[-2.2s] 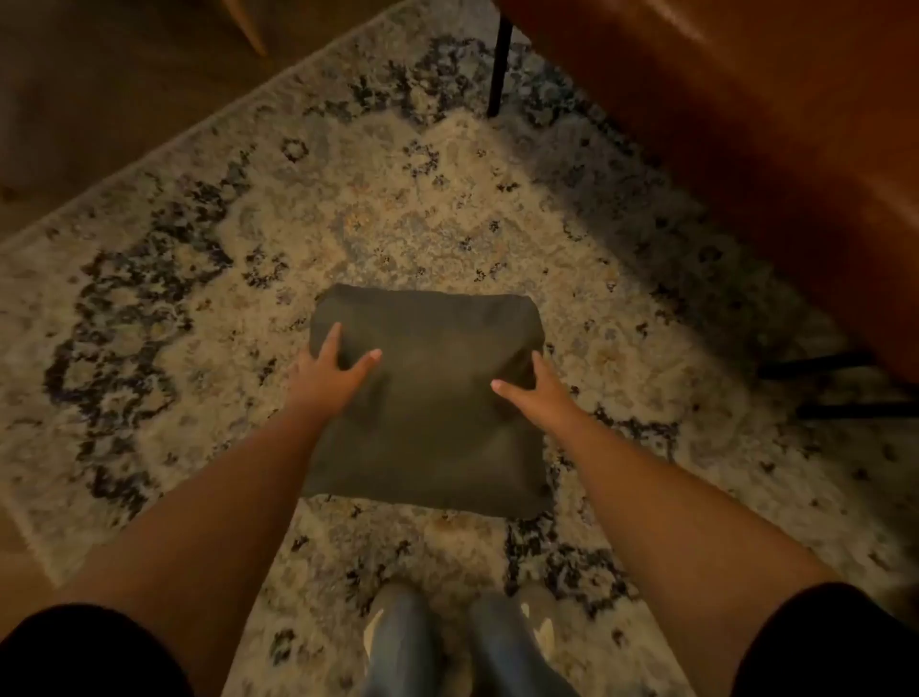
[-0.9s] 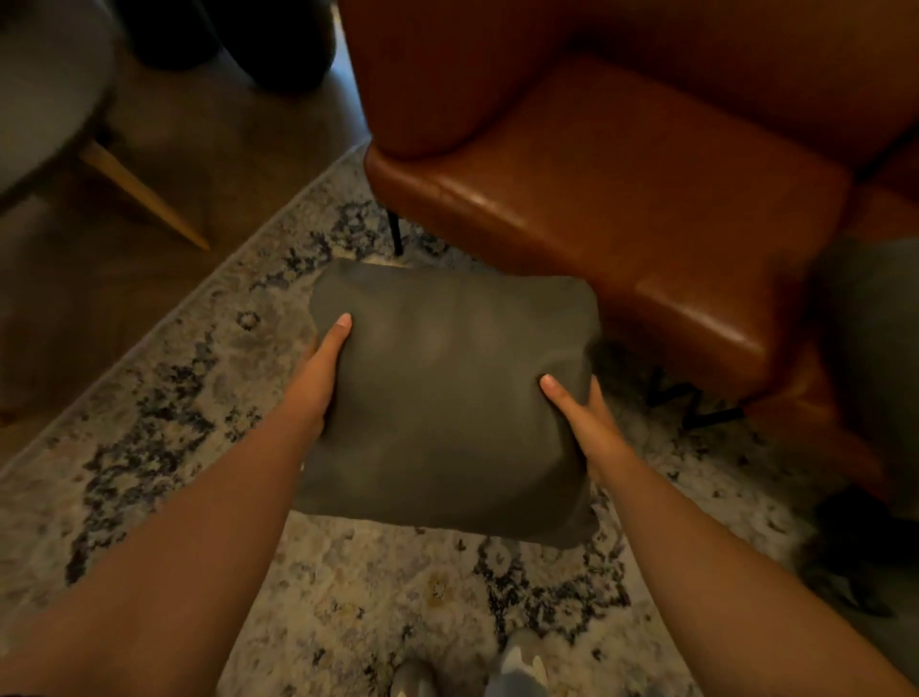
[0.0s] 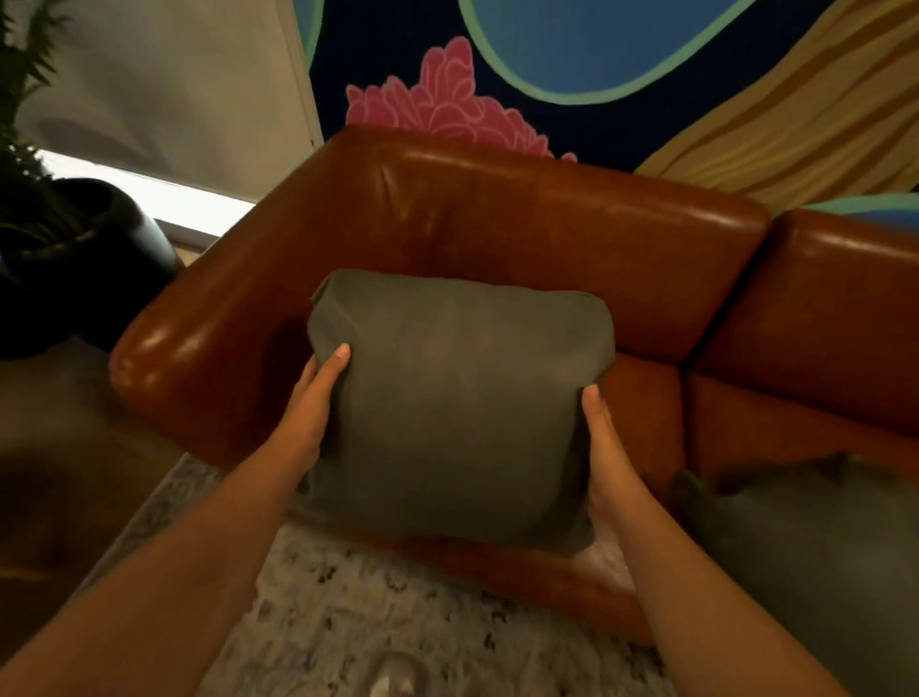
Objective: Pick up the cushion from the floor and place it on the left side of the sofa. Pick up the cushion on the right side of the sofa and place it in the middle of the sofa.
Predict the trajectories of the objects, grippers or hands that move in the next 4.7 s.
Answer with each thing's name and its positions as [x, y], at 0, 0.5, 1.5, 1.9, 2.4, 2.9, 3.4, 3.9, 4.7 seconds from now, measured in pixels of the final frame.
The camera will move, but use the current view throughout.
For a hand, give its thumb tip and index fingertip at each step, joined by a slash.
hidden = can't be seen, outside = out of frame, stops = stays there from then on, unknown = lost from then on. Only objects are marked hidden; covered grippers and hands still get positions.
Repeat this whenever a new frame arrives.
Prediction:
gray-green square cushion: [457, 408] [483, 314] [479, 307] [472, 304] stops
left hand: [345, 344]/[340, 340] [412, 232]/[410, 229] [472, 249]/[446, 223] [607, 288]/[594, 263] [860, 468]/[821, 430] [826, 502]/[756, 452] outside outside outside
right hand: [589, 384]/[585, 376] [552, 254]/[563, 263] [542, 296]/[582, 281] [665, 341]/[706, 321] outside outside outside outside outside

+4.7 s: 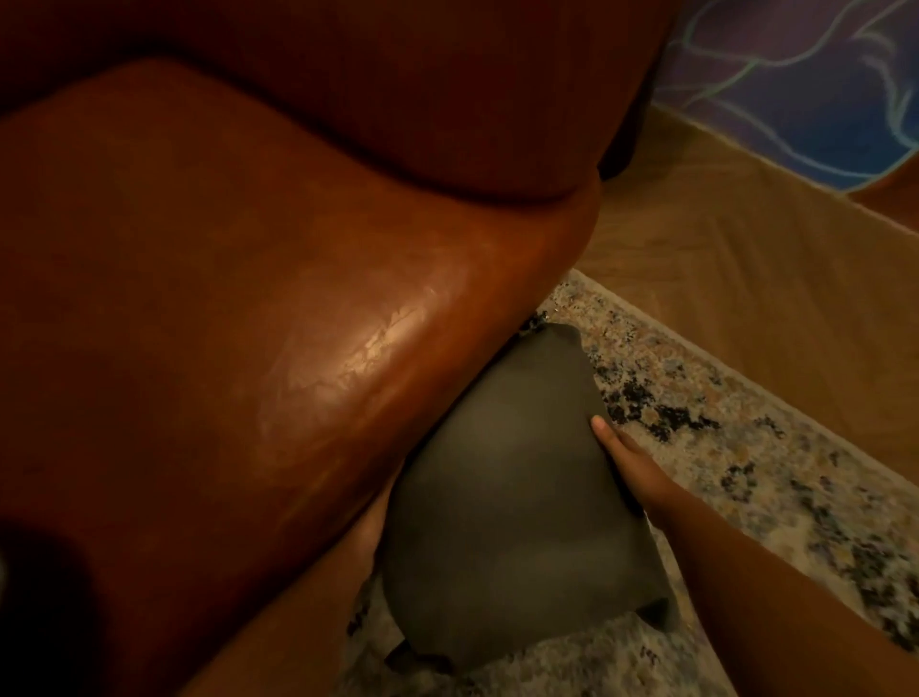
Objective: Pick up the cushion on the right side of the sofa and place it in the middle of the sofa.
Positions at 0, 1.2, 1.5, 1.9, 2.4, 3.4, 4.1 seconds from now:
gray-green square cushion: [517, 503] [628, 428] hidden hidden hidden hidden hidden

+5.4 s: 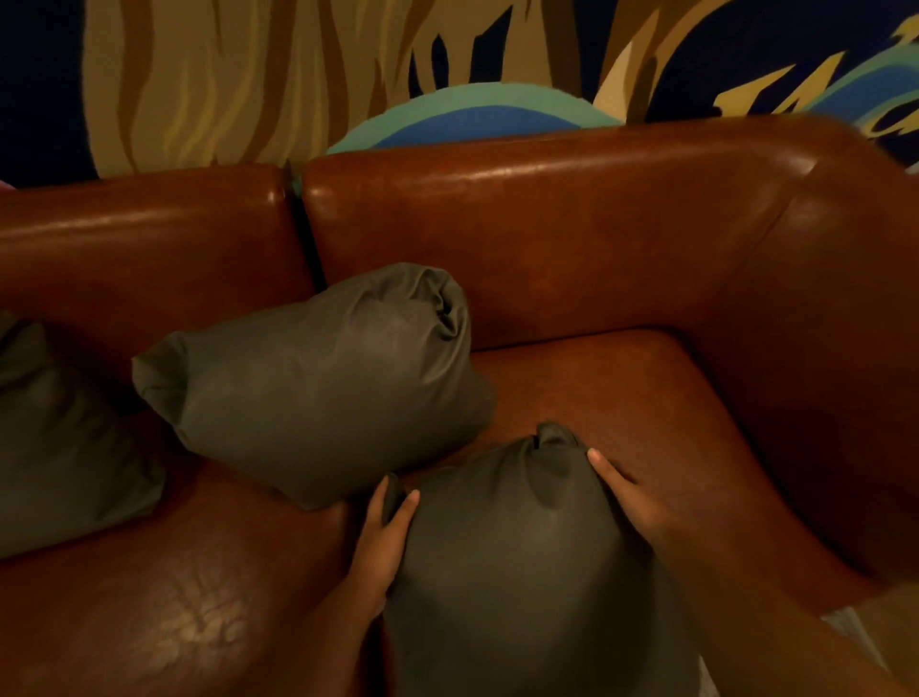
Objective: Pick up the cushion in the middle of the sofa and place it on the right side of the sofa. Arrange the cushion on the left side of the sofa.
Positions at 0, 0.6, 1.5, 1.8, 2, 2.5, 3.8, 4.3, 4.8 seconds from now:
gray-green square cushion: [534, 582] [634, 544] [631, 344] [587, 341] [575, 347] [545, 351] [613, 345] [654, 328] [654, 328]
left hand: [416, 490]/[390, 471] [580, 395]/[543, 378] [632, 243]/[593, 225] [530, 290]/[491, 290] [698, 187]/[675, 161] [625, 230]/[584, 204] [593, 275]/[562, 261] [375, 269]/[363, 249] [27, 391]/[3, 353]
right hand: [589, 448]/[590, 457] [772, 378]/[746, 394] [826, 229]/[807, 244] [740, 233]/[727, 217] [700, 257]/[685, 236] [760, 316]/[737, 342] [809, 217]/[800, 214] [549, 219]/[530, 222] [210, 335]/[218, 306]

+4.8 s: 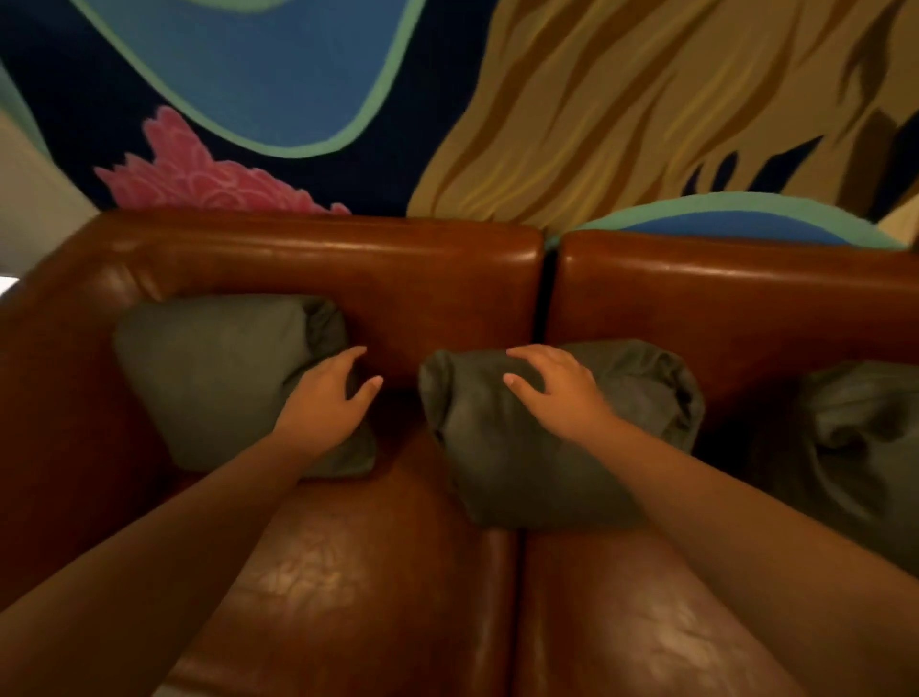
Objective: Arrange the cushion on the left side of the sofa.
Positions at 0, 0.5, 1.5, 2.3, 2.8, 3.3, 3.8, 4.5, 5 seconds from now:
gray-green square cushion: [241, 381] [241, 381] [285, 404] [284, 407] [279, 404] [263, 392] [259, 395] stops
left hand: [379, 377]/[362, 344] [294, 375]/[288, 358] [132, 333]/[149, 323] [133, 347]/[144, 334] [101, 317]/[121, 312] [319, 302]/[331, 301] [312, 309]/[326, 304] [299, 299]/[303, 308] [283, 291]/[288, 297]
right hand: [507, 372]/[507, 347] [378, 356]/[378, 341] [319, 332]/[315, 323] [311, 332]/[300, 332] [346, 322]/[343, 313] [350, 304]/[348, 307] [352, 304]/[347, 288] [309, 325]/[330, 306] [340, 327]/[338, 309]

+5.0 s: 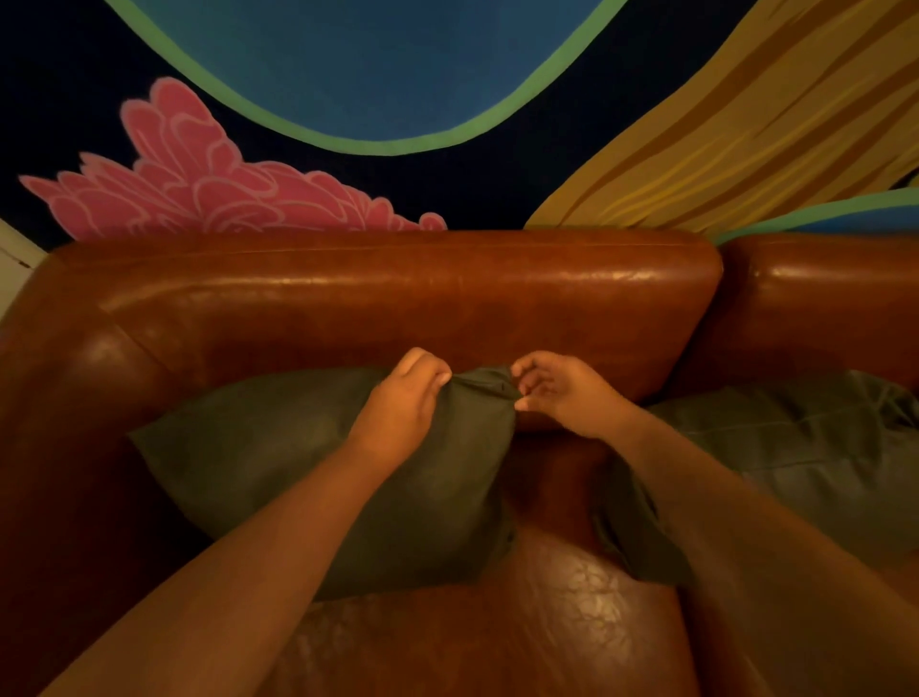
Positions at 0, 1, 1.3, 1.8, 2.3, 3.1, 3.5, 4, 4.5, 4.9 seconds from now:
gray-green square cushion: [345, 479] [347, 471] [342, 474] [311, 484] [288, 491] [282, 498] [268, 502] [263, 500] [265, 498] [262, 483]
left hand: [441, 372]/[446, 378] [509, 383]/[493, 373] [438, 350]/[428, 350] [118, 419]/[132, 413] [169, 399]/[181, 401] [160, 440]/[174, 432] [135, 409]/[143, 416] [124, 407]/[132, 412] [145, 412]/[146, 430] [130, 420]/[132, 403]
right hand: [516, 406]/[511, 381] [503, 397]/[503, 383] [503, 389]/[504, 351] [462, 367]/[438, 365] [190, 397]/[184, 400] [194, 449]/[185, 448] [190, 428]/[183, 432] [142, 430]/[167, 427] [168, 408]/[171, 417] [220, 405]/[223, 398]

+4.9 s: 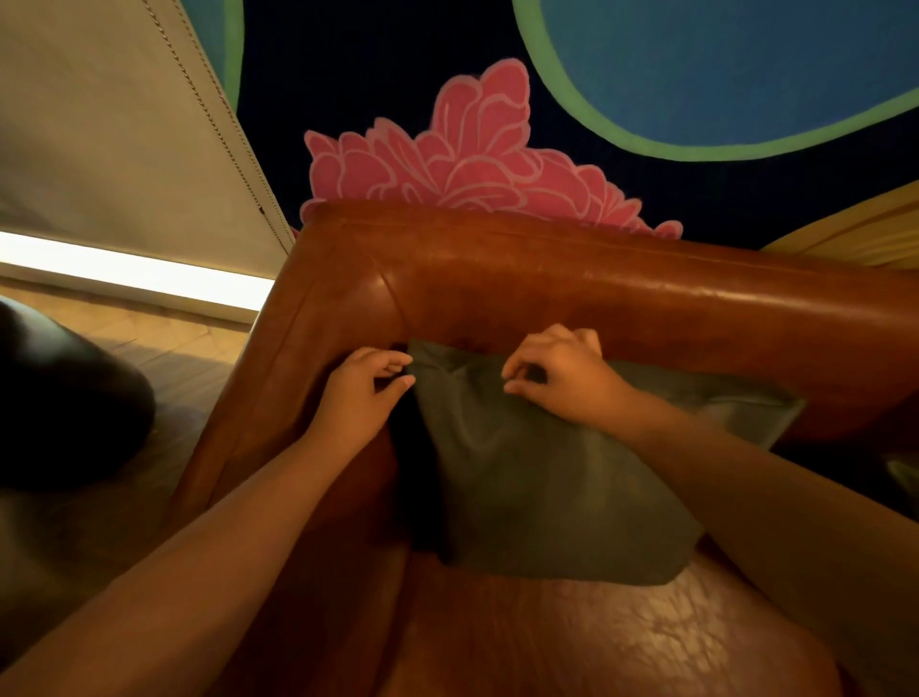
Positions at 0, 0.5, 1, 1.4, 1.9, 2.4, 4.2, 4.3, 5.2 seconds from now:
gray-green square cushion: [574, 463] [581, 462] [578, 468] [582, 462] [592, 468] [592, 467] [595, 462] [601, 459] [605, 458]
left hand: [409, 377]/[408, 361] [412, 361]/[412, 360] [401, 363]/[404, 362] [410, 357]/[403, 355] [538, 391]/[537, 379] [404, 398]/[402, 387] unknown
right hand: [503, 379]/[502, 372] [492, 397]/[498, 364] [516, 370]/[513, 374] [587, 353]/[583, 352] [596, 394]/[598, 398] [614, 484]/[607, 484] [480, 543]/[460, 502] [489, 551]/[468, 506] [494, 543]/[472, 503]

